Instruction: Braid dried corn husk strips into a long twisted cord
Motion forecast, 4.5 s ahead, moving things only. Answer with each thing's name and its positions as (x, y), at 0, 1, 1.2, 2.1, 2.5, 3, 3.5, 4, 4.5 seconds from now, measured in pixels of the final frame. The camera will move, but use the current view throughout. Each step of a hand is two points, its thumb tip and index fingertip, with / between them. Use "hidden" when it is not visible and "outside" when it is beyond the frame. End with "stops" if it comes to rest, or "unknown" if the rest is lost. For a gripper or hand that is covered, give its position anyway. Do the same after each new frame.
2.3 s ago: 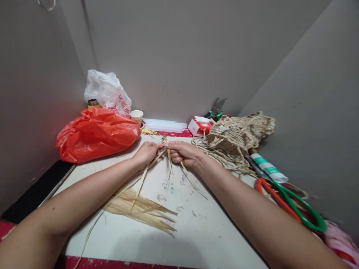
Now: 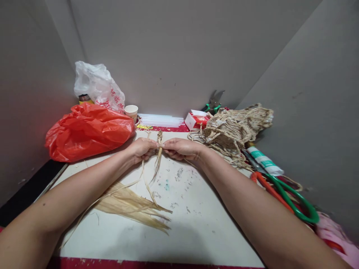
left hand: (160, 147)/(156, 147) (158, 143)/(154, 152) (156, 144)/(152, 152) (154, 147)/(154, 146) (158, 153)/(156, 147) (157, 145)/(158, 150) stops

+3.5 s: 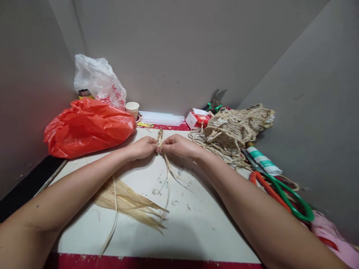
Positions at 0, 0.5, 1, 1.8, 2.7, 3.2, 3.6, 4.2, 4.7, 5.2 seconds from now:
long thin corn husk strip: (116, 209) (116, 209) (116, 209) (116, 209) (116, 209) (116, 209) (116, 209) (116, 209) (117, 207) (94, 180)
left hand: (159, 147)/(158, 152) (163, 143)/(157, 149) (161, 146)/(159, 149) (161, 145)/(162, 148) (161, 148)/(158, 151) (157, 146)/(156, 152) (158, 152)/(156, 150) (169, 151)/(160, 159) (118, 162)/(101, 165) (109, 154)/(104, 157)
right hand: (160, 150)/(166, 153) (162, 147)/(163, 151) (165, 148)/(167, 154) (167, 130)/(173, 145) (159, 144)/(168, 149) (158, 146)/(165, 149) (157, 145)/(167, 147) (157, 147)/(166, 147) (156, 145)/(160, 148) (157, 144)/(160, 148)

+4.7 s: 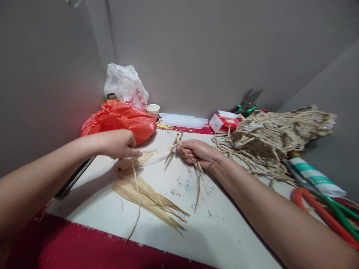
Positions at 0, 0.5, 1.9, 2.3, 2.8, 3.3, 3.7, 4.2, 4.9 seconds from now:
long thin corn husk strip: (139, 198) (119, 172) (188, 179) hidden hidden hidden hidden hidden hidden
left hand: (142, 158)/(128, 158) (133, 150)/(128, 152) (176, 143)/(174, 148) (181, 147)/(179, 150) stops
right hand: (177, 146)/(181, 149) (178, 144)/(181, 149) (177, 146)/(183, 149) (177, 147)/(181, 151) (178, 147)/(181, 151) (176, 150)/(182, 155) (179, 149)/(183, 155) (184, 149)/(188, 156) (169, 170)/(172, 177)

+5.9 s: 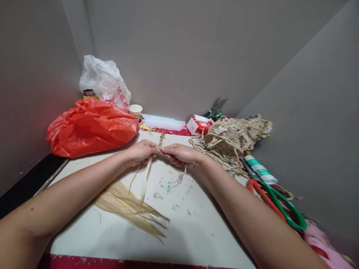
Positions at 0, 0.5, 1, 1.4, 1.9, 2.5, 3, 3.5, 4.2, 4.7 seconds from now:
left hand: (162, 153)/(160, 155) (158, 154)/(155, 160) (163, 157)/(157, 164) (160, 153)/(161, 158) (161, 155)/(159, 161) (160, 154)/(153, 157) (162, 153)/(157, 156) (163, 154)/(160, 159) (157, 160)/(153, 164) unknown
right hand: (158, 148)/(170, 156) (157, 150)/(163, 155) (159, 152)/(163, 154) (160, 152)/(162, 157) (162, 158)/(165, 163) (161, 159)/(161, 165) (161, 163)/(169, 172) (156, 150)/(163, 160) (155, 153)/(164, 157) (153, 155)/(160, 156)

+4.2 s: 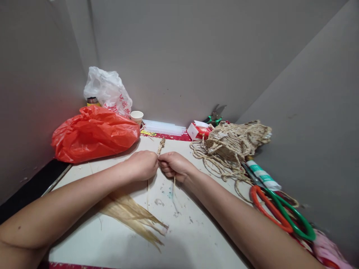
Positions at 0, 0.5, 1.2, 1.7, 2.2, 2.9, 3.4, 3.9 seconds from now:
braided corn husk cord: (160, 150) (159, 151) (160, 153) (161, 155) (161, 155) (157, 155) (156, 156) (159, 155)
scissors with green and orange handles: (270, 195) (270, 195) (270, 195) (270, 195) (267, 195) (230, 183) (199, 173) (193, 168)
right hand: (156, 158)/(165, 162) (154, 160)/(161, 162) (158, 157)/(159, 163) (178, 175)/(178, 184) (267, 203)/(274, 199) unknown

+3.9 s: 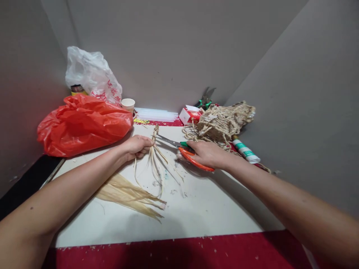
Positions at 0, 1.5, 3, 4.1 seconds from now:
scissors with green and orange handles: (186, 150) (214, 157) (221, 161) (221, 161)
right hand: (179, 156)/(189, 153) (213, 159)/(225, 162) (153, 149)/(155, 157) (154, 142)/(158, 151)

